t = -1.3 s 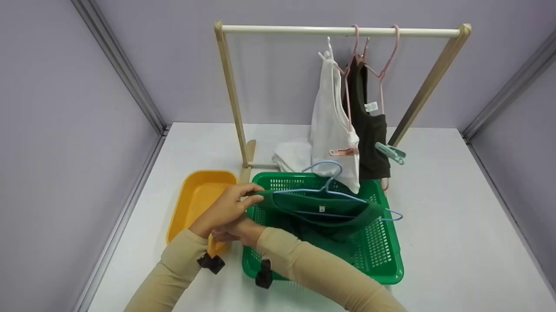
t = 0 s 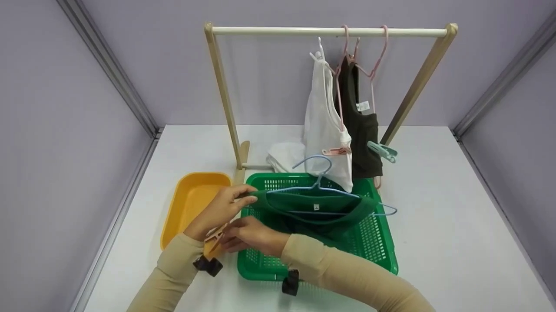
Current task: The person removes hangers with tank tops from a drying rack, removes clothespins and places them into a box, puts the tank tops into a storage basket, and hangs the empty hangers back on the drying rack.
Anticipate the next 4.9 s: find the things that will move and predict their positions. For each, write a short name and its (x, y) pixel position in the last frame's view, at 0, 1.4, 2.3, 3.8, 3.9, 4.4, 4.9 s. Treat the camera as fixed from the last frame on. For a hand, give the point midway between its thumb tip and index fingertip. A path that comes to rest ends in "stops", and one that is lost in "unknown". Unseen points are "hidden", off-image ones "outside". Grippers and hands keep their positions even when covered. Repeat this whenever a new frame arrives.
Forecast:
green tank top: (314, 218) (316, 219) (313, 224) stops
right hand: (224, 232) (270, 236) (289, 223) (315, 190) (314, 190) (316, 183) (318, 181)

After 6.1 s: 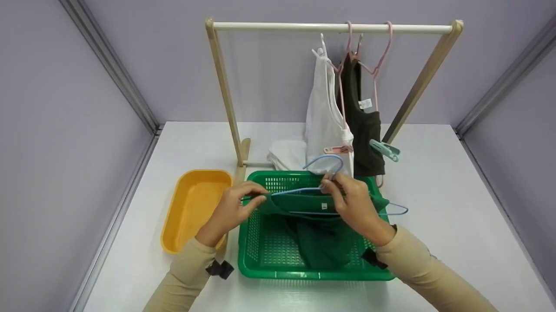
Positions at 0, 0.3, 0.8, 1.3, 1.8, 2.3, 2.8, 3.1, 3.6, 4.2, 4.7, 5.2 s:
blue wire hanger: (324, 188) (332, 185) (336, 185) (338, 183) (337, 184) (334, 186) (328, 187) (321, 186) (317, 184) (317, 185) (312, 184) (305, 183)
left hand: (268, 195) (257, 192) (247, 193) (242, 195) (246, 198) (255, 193) (265, 196) (259, 195) (255, 194) (255, 194) (251, 193) (244, 192)
right hand: (325, 182) (332, 180) (335, 178) (339, 175) (338, 176) (332, 178) (327, 182) (327, 182) (352, 185) (356, 192) (361, 191) (371, 193)

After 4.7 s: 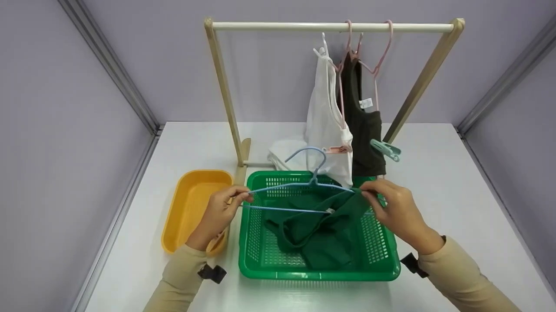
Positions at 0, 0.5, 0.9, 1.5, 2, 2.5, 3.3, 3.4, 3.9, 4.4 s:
blue wire hanger: (313, 185) (306, 184) (303, 183) (296, 179) (294, 173) (295, 175) (295, 181) (296, 181) (299, 181) (294, 176)
left hand: (252, 194) (245, 192) (242, 192) (234, 189) (235, 188) (236, 189) (237, 191) (237, 191) (241, 191) (237, 186)
right hand: (362, 191) (372, 193) (385, 195) (393, 204) (376, 247) (369, 246) (376, 214) (383, 207) (384, 202) (378, 212)

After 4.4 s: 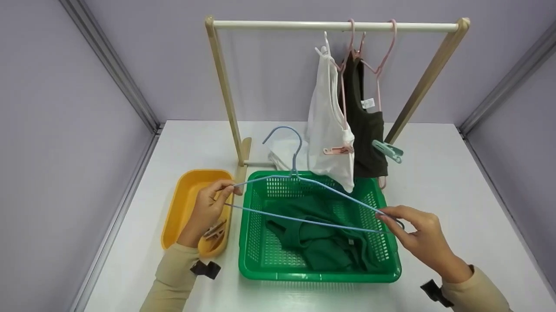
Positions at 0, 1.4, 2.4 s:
blue wire hanger: (295, 177) (266, 119) (291, 62)
left hand: (238, 187) (238, 128) (260, 83)
right hand: (380, 214) (400, 208) (388, 212)

